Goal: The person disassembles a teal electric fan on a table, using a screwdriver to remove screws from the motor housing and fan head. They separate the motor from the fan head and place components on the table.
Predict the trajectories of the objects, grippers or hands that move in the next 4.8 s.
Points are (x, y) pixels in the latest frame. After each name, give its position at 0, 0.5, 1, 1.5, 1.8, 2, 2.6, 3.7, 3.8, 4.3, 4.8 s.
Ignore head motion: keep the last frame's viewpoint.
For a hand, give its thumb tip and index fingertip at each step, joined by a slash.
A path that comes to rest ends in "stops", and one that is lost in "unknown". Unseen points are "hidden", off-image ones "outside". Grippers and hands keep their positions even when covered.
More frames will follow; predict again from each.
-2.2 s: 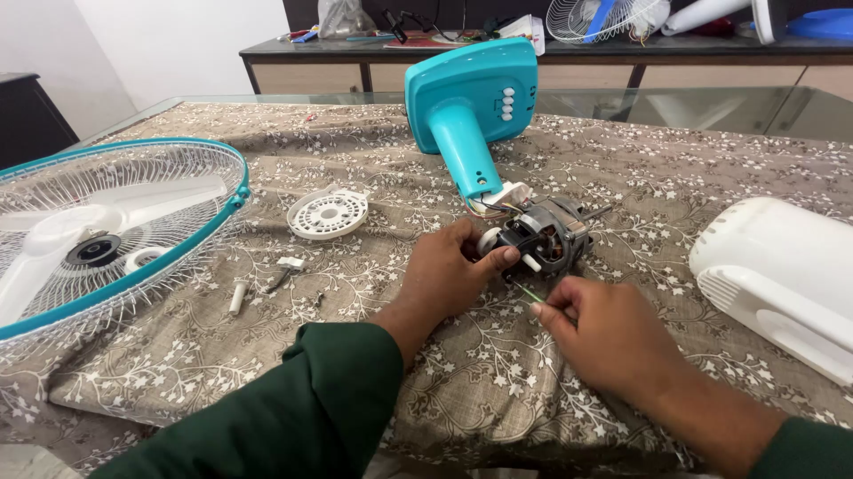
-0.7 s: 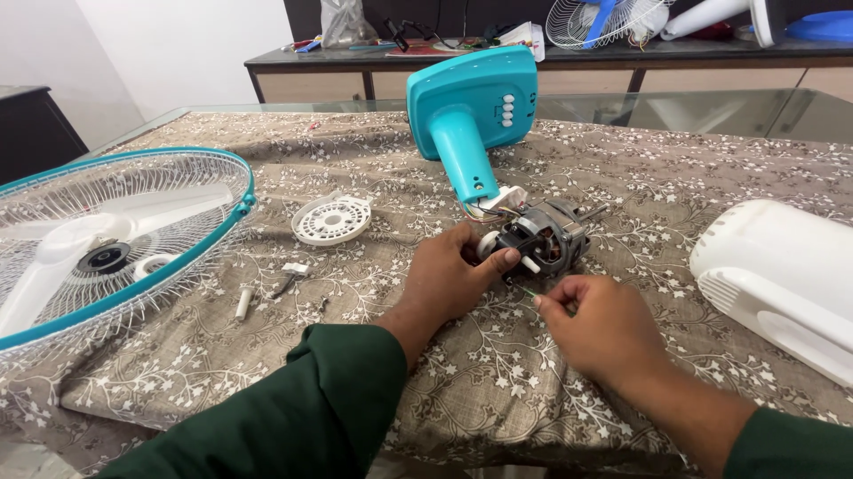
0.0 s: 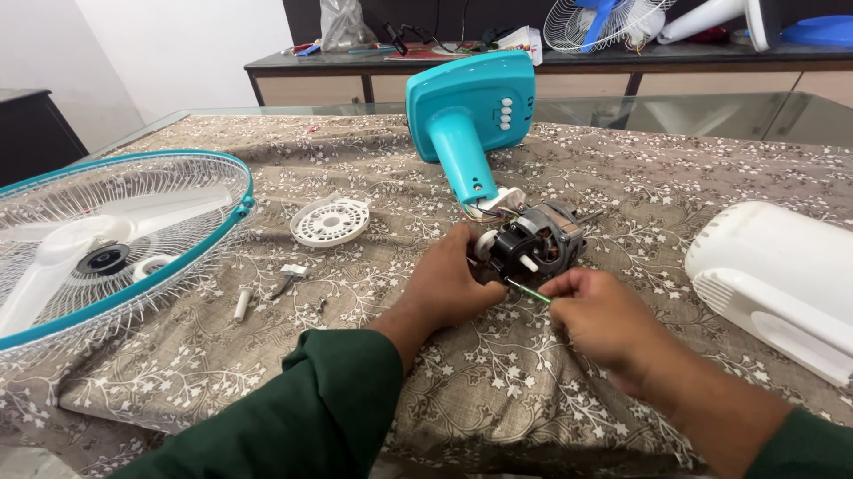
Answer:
green-handled screwdriver: (544, 299) (548, 306) (547, 301) (556, 313) (554, 301) (530, 295) (545, 311) (509, 322) (508, 323) (502, 321) (494, 314)
left hand: (499, 288)/(481, 246) (504, 293)/(480, 251) (508, 294)/(478, 251) (509, 292)/(480, 253) (507, 293)/(477, 254) (507, 295)/(477, 256) (511, 295)/(479, 247) (491, 285)/(475, 267) (490, 285)/(476, 267) (499, 282)/(477, 263) (483, 277)/(474, 262)
right hand: (546, 312)/(539, 295) (561, 282)/(543, 316) (534, 306)/(552, 310) (563, 299)/(538, 303) (557, 292)/(532, 300) (530, 293)/(525, 299) (542, 318)/(538, 296) (523, 313)/(506, 327) (519, 317)/(507, 323) (498, 320)/(505, 314) (501, 324)/(495, 332)

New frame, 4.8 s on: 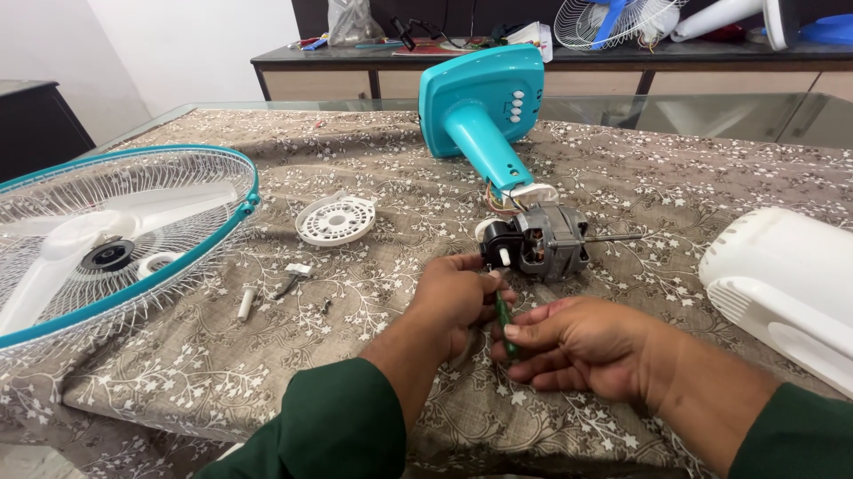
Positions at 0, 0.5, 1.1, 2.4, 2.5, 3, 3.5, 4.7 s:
green-handled screwdriver: (504, 317) (508, 316) (516, 320) (511, 312) (511, 317) (509, 317) (510, 319) (521, 320)
left hand: (493, 278)/(483, 263) (507, 275)/(492, 260) (510, 280)/(490, 262) (504, 273)/(493, 256) (500, 277)/(490, 260) (498, 279)/(485, 259) (496, 274)/(486, 261) (492, 278)/(502, 217)
right hand: (511, 327)/(504, 335) (512, 324)/(512, 333) (518, 328)/(527, 339) (512, 315)/(521, 325) (519, 311)/(516, 328) (517, 326)/(510, 332) (517, 318)/(510, 328) (517, 337)/(535, 327)

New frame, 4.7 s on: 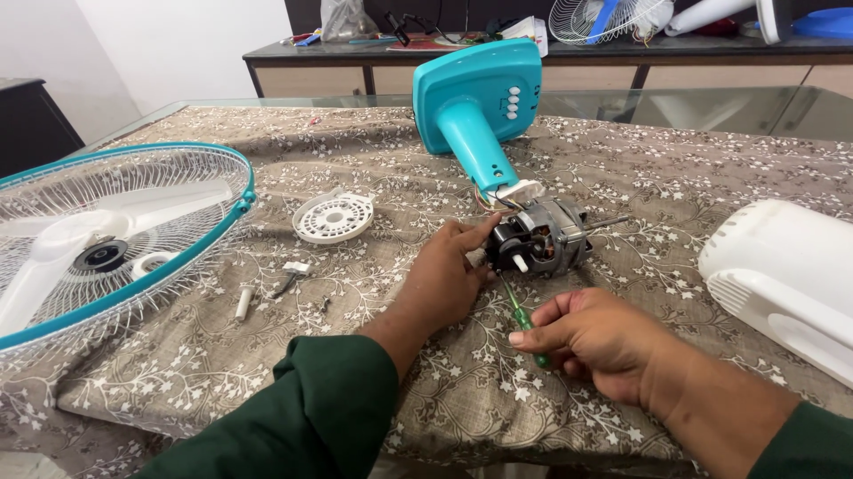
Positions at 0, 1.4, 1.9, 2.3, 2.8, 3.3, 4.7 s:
green-handled screwdriver: (521, 318) (545, 307) (545, 304) (547, 304) (535, 296) (546, 301) (546, 296)
left hand: (491, 277)/(500, 215) (507, 289)/(500, 222) stops
right hand: (517, 335)/(535, 325) (537, 316)/(558, 322) (540, 308)/(555, 318) (543, 312)/(556, 312) (539, 300)/(533, 323) (536, 311)/(546, 309) (535, 298)/(552, 311)

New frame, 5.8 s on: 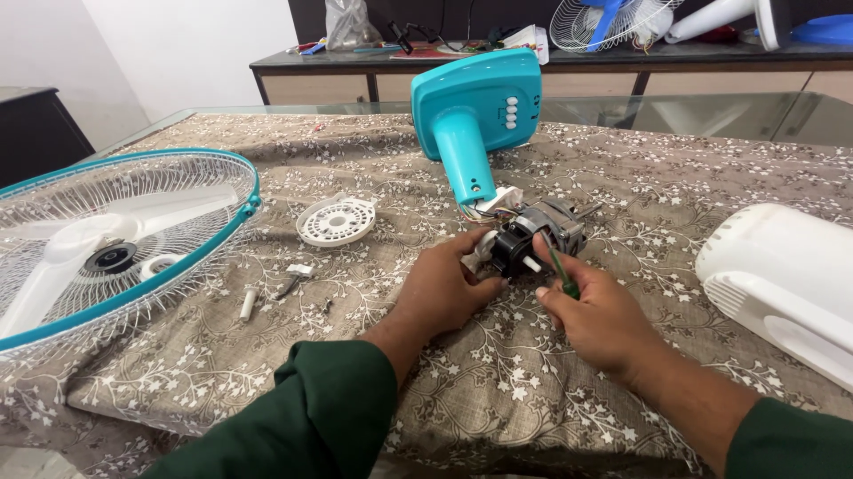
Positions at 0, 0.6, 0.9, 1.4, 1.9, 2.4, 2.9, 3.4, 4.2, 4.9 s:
green-handled screwdriver: (560, 267) (558, 270) (554, 296) (545, 302) (543, 298) (541, 301) (546, 300) (543, 297) (549, 297) (535, 293)
left hand: (503, 288)/(489, 228) (500, 284)/(484, 232) (503, 288)/(484, 234) (502, 289)/(478, 234) (502, 289)/(478, 237) (505, 289)/(482, 239) (502, 288)/(481, 239) stops
right hand: (535, 289)/(535, 242) (571, 296)/(562, 287) (563, 306)/(566, 308) (558, 308)/(551, 317) (546, 310)/(550, 316) (543, 306)/(555, 322) (553, 302)/(557, 324) (549, 306)/(558, 318) (548, 308)/(564, 307) (542, 285)/(551, 316)

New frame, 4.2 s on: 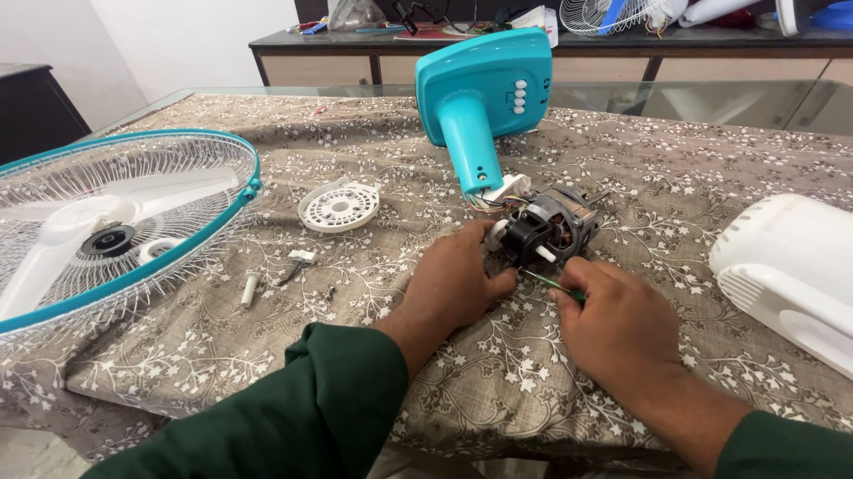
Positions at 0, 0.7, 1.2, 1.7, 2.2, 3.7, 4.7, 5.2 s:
green-handled screwdriver: (556, 286) (541, 282) (554, 286) (545, 281) (546, 282) (585, 274) (577, 231) (551, 222)
right hand: (554, 297)/(570, 296) (549, 274)/(556, 306) (544, 294)/(561, 292) (553, 289)/(556, 308) (545, 295)/(554, 293) (563, 289)/(554, 280) (552, 237)/(579, 246) (530, 238)/(557, 237)

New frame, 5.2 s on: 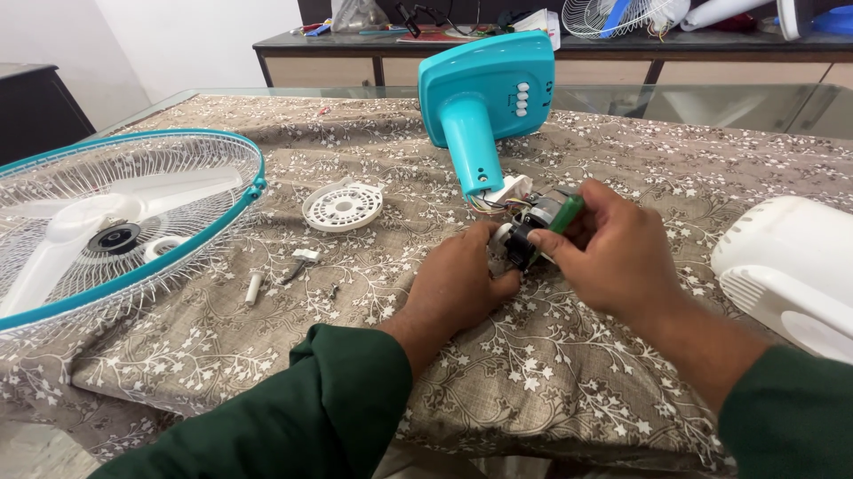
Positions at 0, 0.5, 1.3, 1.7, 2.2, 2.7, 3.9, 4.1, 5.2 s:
green-handled screwdriver: (558, 224) (543, 219) (580, 290) (578, 293) (575, 293) (574, 284) stops
left hand: (515, 278)/(494, 232) (514, 278)/(492, 232) (516, 280)/(502, 206) (513, 278)/(499, 210) (516, 279)/(490, 207) (517, 276)/(491, 227) stops
right hand: (537, 240)/(565, 239) (520, 235)/(539, 220) (597, 285)/(587, 294) (593, 290)/(589, 297) (586, 293)/(586, 296) (564, 290)/(582, 291) (566, 283)/(579, 282) (579, 293)/(581, 292) (562, 289)/(573, 286)

